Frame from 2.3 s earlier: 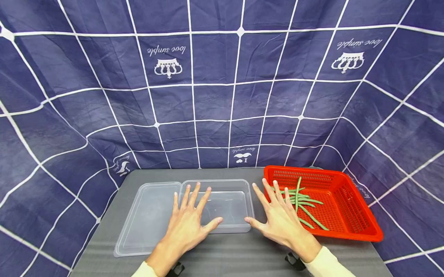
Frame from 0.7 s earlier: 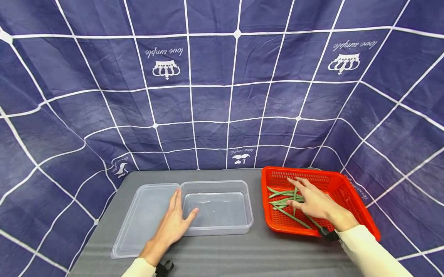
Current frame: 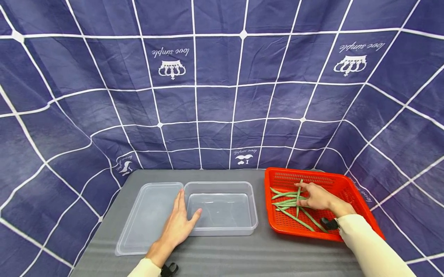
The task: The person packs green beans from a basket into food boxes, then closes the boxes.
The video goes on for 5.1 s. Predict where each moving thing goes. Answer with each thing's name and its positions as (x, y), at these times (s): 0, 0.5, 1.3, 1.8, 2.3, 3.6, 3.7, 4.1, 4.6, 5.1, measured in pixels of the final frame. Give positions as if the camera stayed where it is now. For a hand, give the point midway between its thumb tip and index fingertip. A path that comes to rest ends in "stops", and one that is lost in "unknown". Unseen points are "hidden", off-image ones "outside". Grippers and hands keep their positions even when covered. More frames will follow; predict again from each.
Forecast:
green bean: (298, 198) (298, 198) (301, 197) (302, 194) (298, 183) (243, 175) (239, 178) (227, 182) (219, 185) (223, 197)
right hand: (296, 197) (294, 199) (297, 197) (297, 193) (293, 187) (247, 179) (243, 181) (231, 186) (221, 188) (224, 187)

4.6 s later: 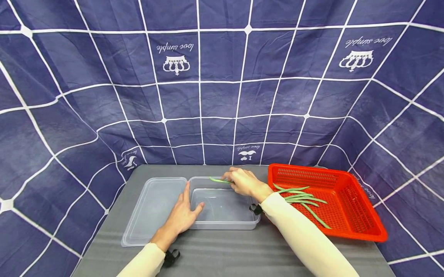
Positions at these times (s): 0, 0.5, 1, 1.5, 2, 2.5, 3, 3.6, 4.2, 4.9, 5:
green bean: (222, 181) (227, 193) stops
green bean: (287, 191) (287, 191) (287, 191) (287, 191) (287, 191) (287, 191) (286, 195) (287, 189) (283, 178) (265, 176) (263, 176)
right hand: (224, 184) (227, 183) (249, 176) (272, 177) (284, 186) (285, 194) (288, 197) (288, 192) (283, 182) (265, 181) (262, 181)

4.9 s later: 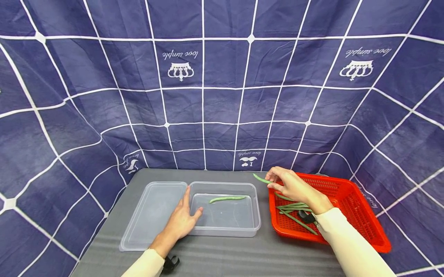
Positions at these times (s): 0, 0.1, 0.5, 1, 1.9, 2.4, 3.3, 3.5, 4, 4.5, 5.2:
green bean: (266, 182) (264, 181) (247, 183) (233, 186) (231, 199) (228, 204) stops
right hand: (266, 186) (263, 186) (247, 188) (231, 190) (224, 194) (234, 189) (268, 183) (272, 185) (286, 194) (287, 201) (289, 204)

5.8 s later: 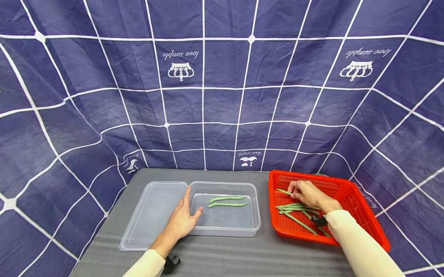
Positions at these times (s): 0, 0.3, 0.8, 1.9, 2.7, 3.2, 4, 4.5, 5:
green bean: (289, 193) (289, 188) (281, 181) (239, 183) (225, 194) (228, 202) (229, 208) stops
right hand: (290, 197) (289, 191) (282, 184) (241, 187) (227, 198) (225, 202) (229, 198) (245, 192) (265, 190)

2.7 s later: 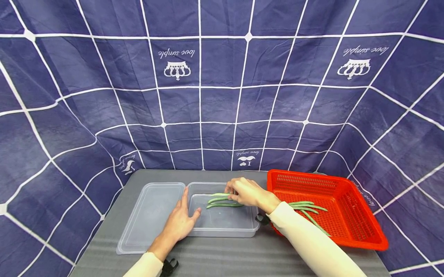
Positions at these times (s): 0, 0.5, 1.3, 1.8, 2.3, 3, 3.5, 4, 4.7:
green bean: (223, 195) (227, 202) (228, 208) stops
green bean: hidden hidden hidden hidden hidden hidden (288, 205) (290, 200) (291, 196)
right hand: (225, 199) (223, 202) (228, 198) (244, 192) (264, 189) (285, 205) (291, 217) (293, 207) (292, 201)

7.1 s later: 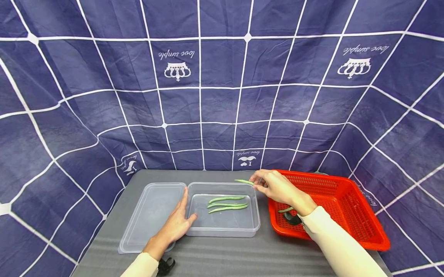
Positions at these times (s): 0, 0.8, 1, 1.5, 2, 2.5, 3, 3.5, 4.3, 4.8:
green bean: (250, 183) (230, 185) (228, 187) (225, 189) (226, 192) (229, 201) stops
right hand: (250, 187) (228, 189) (226, 190) (223, 193) (224, 194) (226, 193) (234, 189) (250, 187) (283, 193) (293, 208)

